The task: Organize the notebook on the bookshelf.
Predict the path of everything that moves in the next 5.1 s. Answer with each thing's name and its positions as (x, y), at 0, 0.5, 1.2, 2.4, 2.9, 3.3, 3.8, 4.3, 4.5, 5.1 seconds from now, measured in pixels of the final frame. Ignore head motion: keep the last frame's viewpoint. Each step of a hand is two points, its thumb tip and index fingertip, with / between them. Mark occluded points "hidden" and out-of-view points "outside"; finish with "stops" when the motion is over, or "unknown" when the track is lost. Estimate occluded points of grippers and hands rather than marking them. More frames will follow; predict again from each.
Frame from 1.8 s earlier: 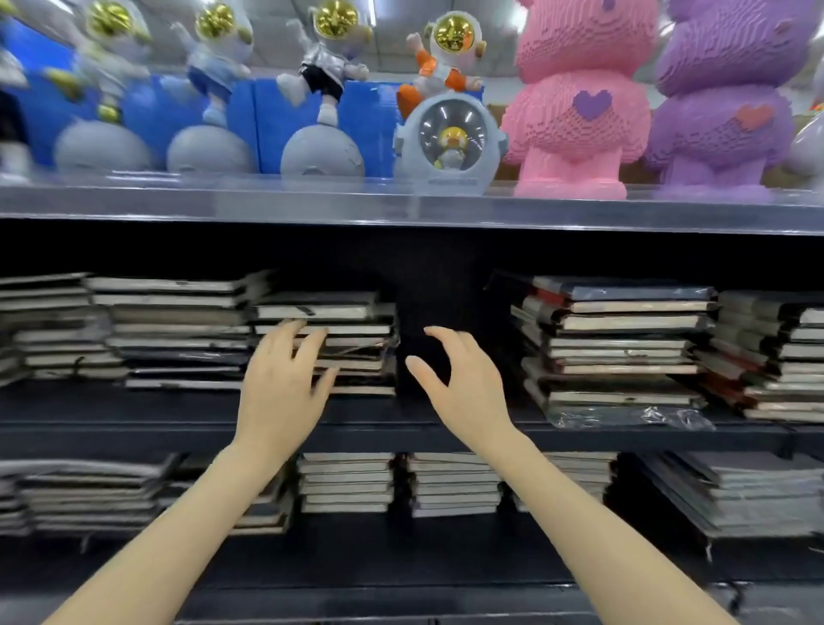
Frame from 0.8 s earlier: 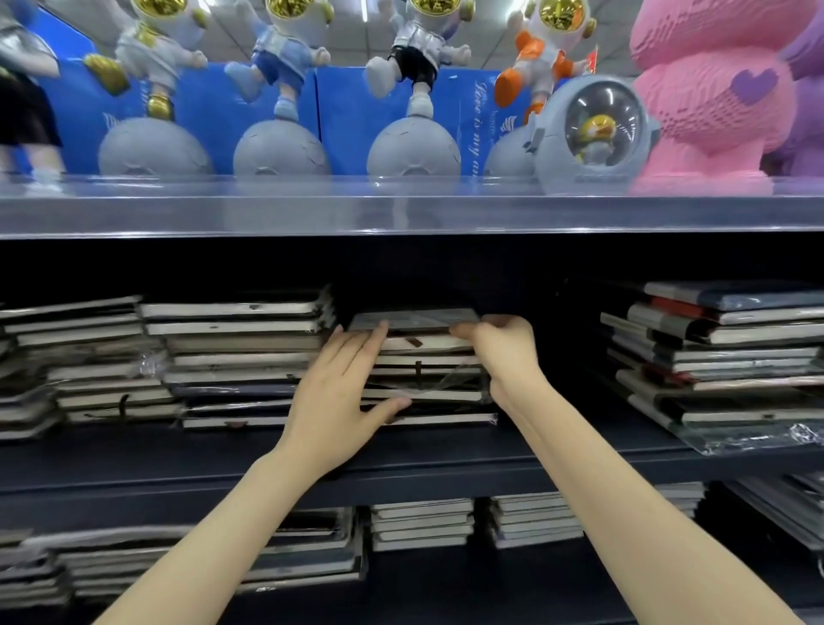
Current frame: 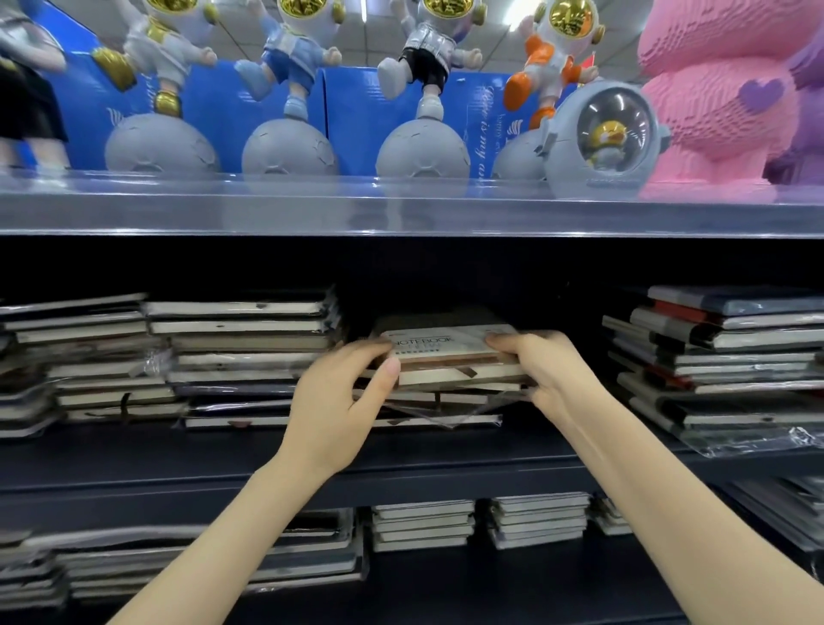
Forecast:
small brown wrapped notebook: (444, 345) (486, 435) (598, 514) outside outside outside outside outside outside outside
large dark wrapped notebook with pale green band: (448, 378) (470, 463) (588, 471) outside outside outside outside outside outside outside
left hand: (392, 358)/(397, 343) (438, 412)/(435, 422) (543, 457)/(506, 406) outside outside outside outside outside outside outside
right hand: (482, 341)/(488, 342) (555, 444)/(544, 404) (660, 529)/(637, 443) outside outside outside outside outside outside outside

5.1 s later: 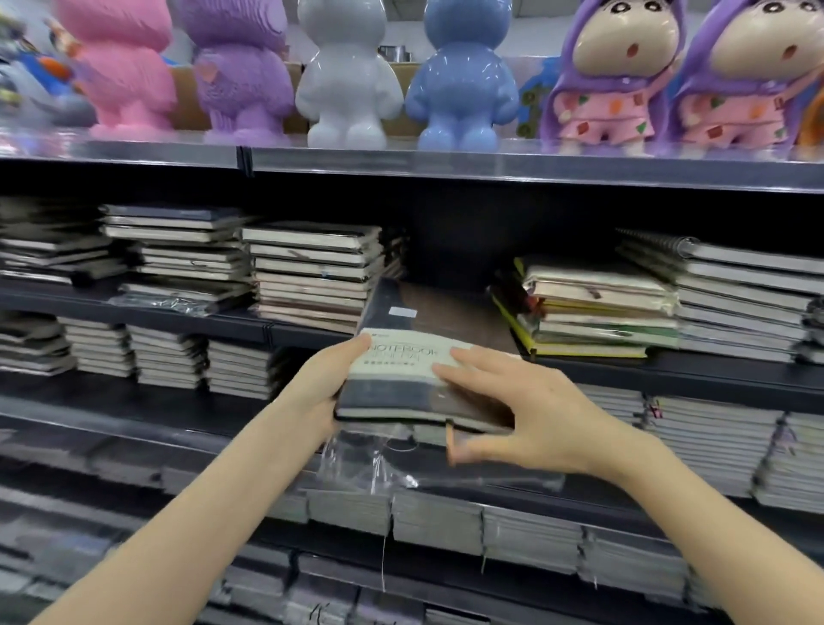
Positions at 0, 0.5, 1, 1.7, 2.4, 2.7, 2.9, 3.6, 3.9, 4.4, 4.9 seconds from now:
large dark wrapped notebook with pale green band: (427, 354) (437, 312) (432, 305) (426, 318) stops
bunch of black B5 notebooks with grey band: (51, 245) (51, 245) (51, 245) (51, 245) (51, 245) (51, 245) (72, 246) (53, 270) (34, 283) (21, 195) (47, 222)
left hand: (370, 342)/(392, 355) (392, 322)/(391, 310) (398, 323)/(403, 307) (79, 324)/(85, 326) outside outside outside outside/(16, 263) outside outside outside
right hand: (450, 456)/(423, 362) (447, 340)/(432, 311) (433, 329)/(425, 302) (238, 374)/(249, 381) (1, 269)/(24, 242) (33, 271)/(44, 230) (59, 265)/(56, 230) outside/(2, 258) outside/(31, 263) outside (9, 232)/(36, 206)

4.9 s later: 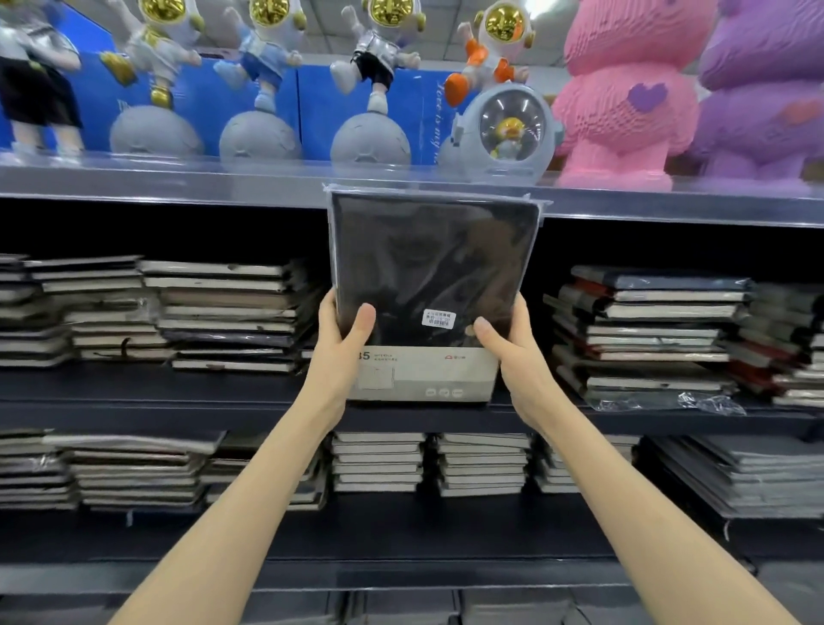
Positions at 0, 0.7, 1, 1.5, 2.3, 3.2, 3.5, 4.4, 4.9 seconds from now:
bunch of black B5 notebooks with grey band: (427, 296) (633, 339) outside outside outside outside outside outside outside
left hand: (372, 304)/(352, 278) (554, 330)/(530, 313) outside/(810, 385) outside outside outside outside outside/(818, 434) (473, 408)/(439, 399)
right hand: (473, 321)/(489, 280) (724, 358)/(732, 313) outside outside outside outside outside outside (530, 472)/(523, 449)

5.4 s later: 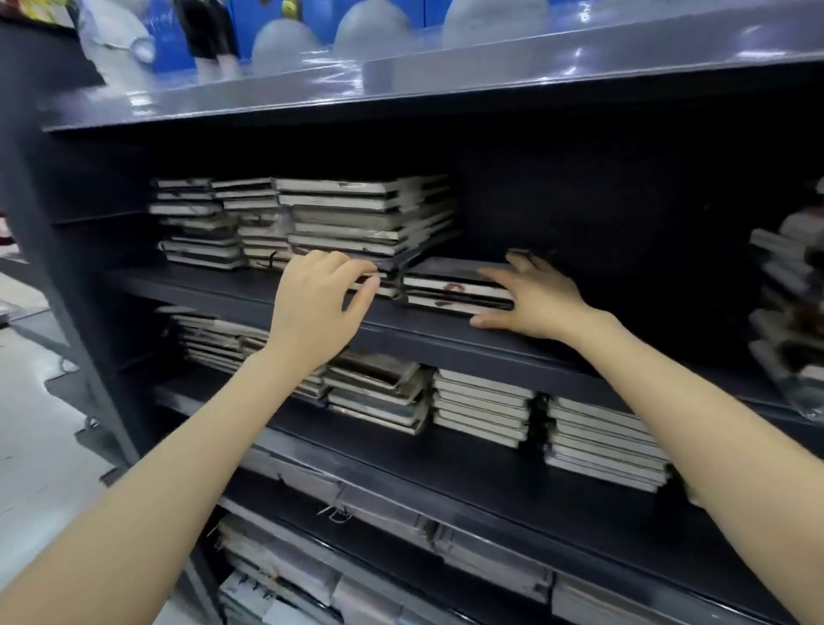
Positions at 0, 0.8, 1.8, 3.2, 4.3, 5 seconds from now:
pair of black B5 notebooks with grey band: (463, 283) (476, 280) (492, 327) hidden hidden hidden
left hand: (375, 276)/(370, 275) (412, 279)/(404, 256) (421, 294)/(401, 320) unknown
right hand: (468, 318)/(475, 266) (483, 265)/(528, 258) (549, 322)/(559, 355) unknown

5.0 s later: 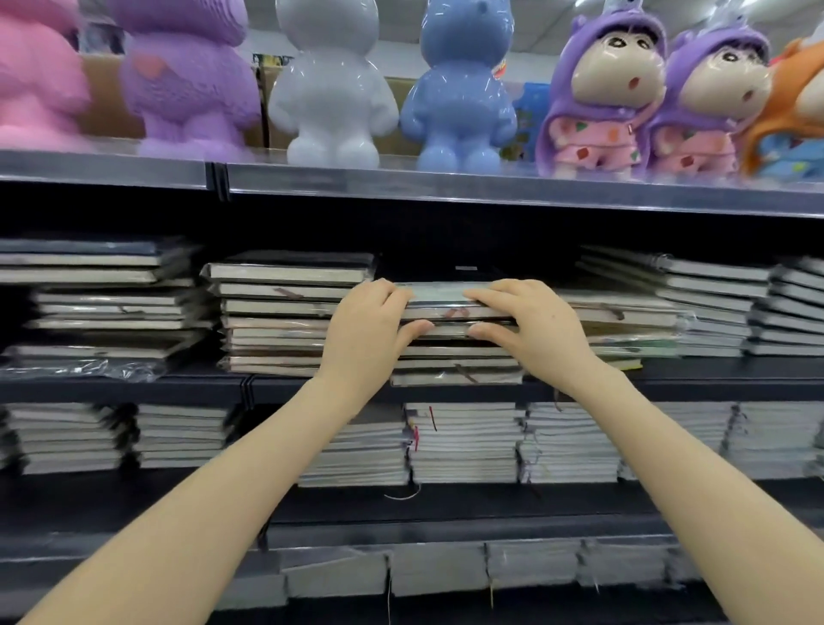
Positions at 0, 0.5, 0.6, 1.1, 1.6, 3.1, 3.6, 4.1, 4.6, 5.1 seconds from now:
pair of black B5 notebooks with grey band: (451, 296) (449, 293) (442, 297) (431, 307) hidden hidden hidden hidden hidden hidden
left hand: (427, 323)/(403, 304) (410, 329)/(402, 300) (390, 332)/(380, 305) outside outside outside outside outside outside outside
right hand: (469, 323)/(468, 286) (470, 321)/(477, 290) (465, 322)/(472, 300) (138, 504)/(155, 486) outside outside outside outside outside outside

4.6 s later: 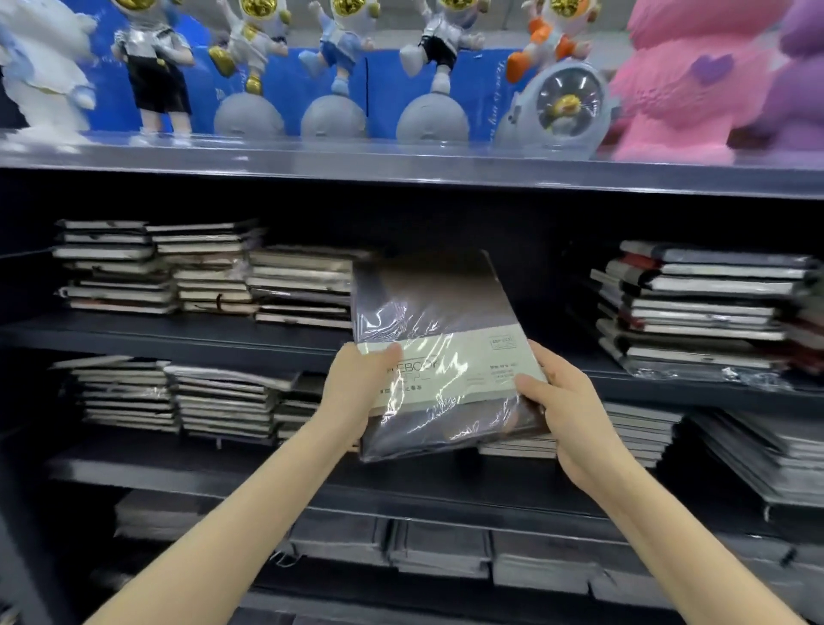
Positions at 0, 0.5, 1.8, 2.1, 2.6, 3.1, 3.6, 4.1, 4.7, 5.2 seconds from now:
bunch of dark brown notebooks with pale green band: (440, 354) (501, 345) (525, 327) (544, 332) stops
tan wrapped notebooks with white band: (309, 259) (309, 259) (309, 259) (309, 259) (309, 259) (311, 261) (309, 265) (306, 284) (306, 334) (280, 281)
left hand: (406, 343)/(392, 352) (459, 300)/(441, 316) (506, 337)/(506, 309) (375, 310)/(366, 299) (262, 268)/(241, 247) (289, 298)/(288, 254) (262, 274)/(274, 247) (241, 247)/(264, 273) (267, 313)/(267, 348) (214, 315)/(220, 289)
right hand: (517, 381)/(492, 342) (565, 342)/(557, 328) (551, 342)/(554, 324) (441, 308)/(445, 291) (322, 250)/(346, 245) (328, 266)/(348, 245) (345, 251)/(364, 270) (345, 291)/(346, 298) (350, 349)/(342, 344) (346, 357)/(362, 302)

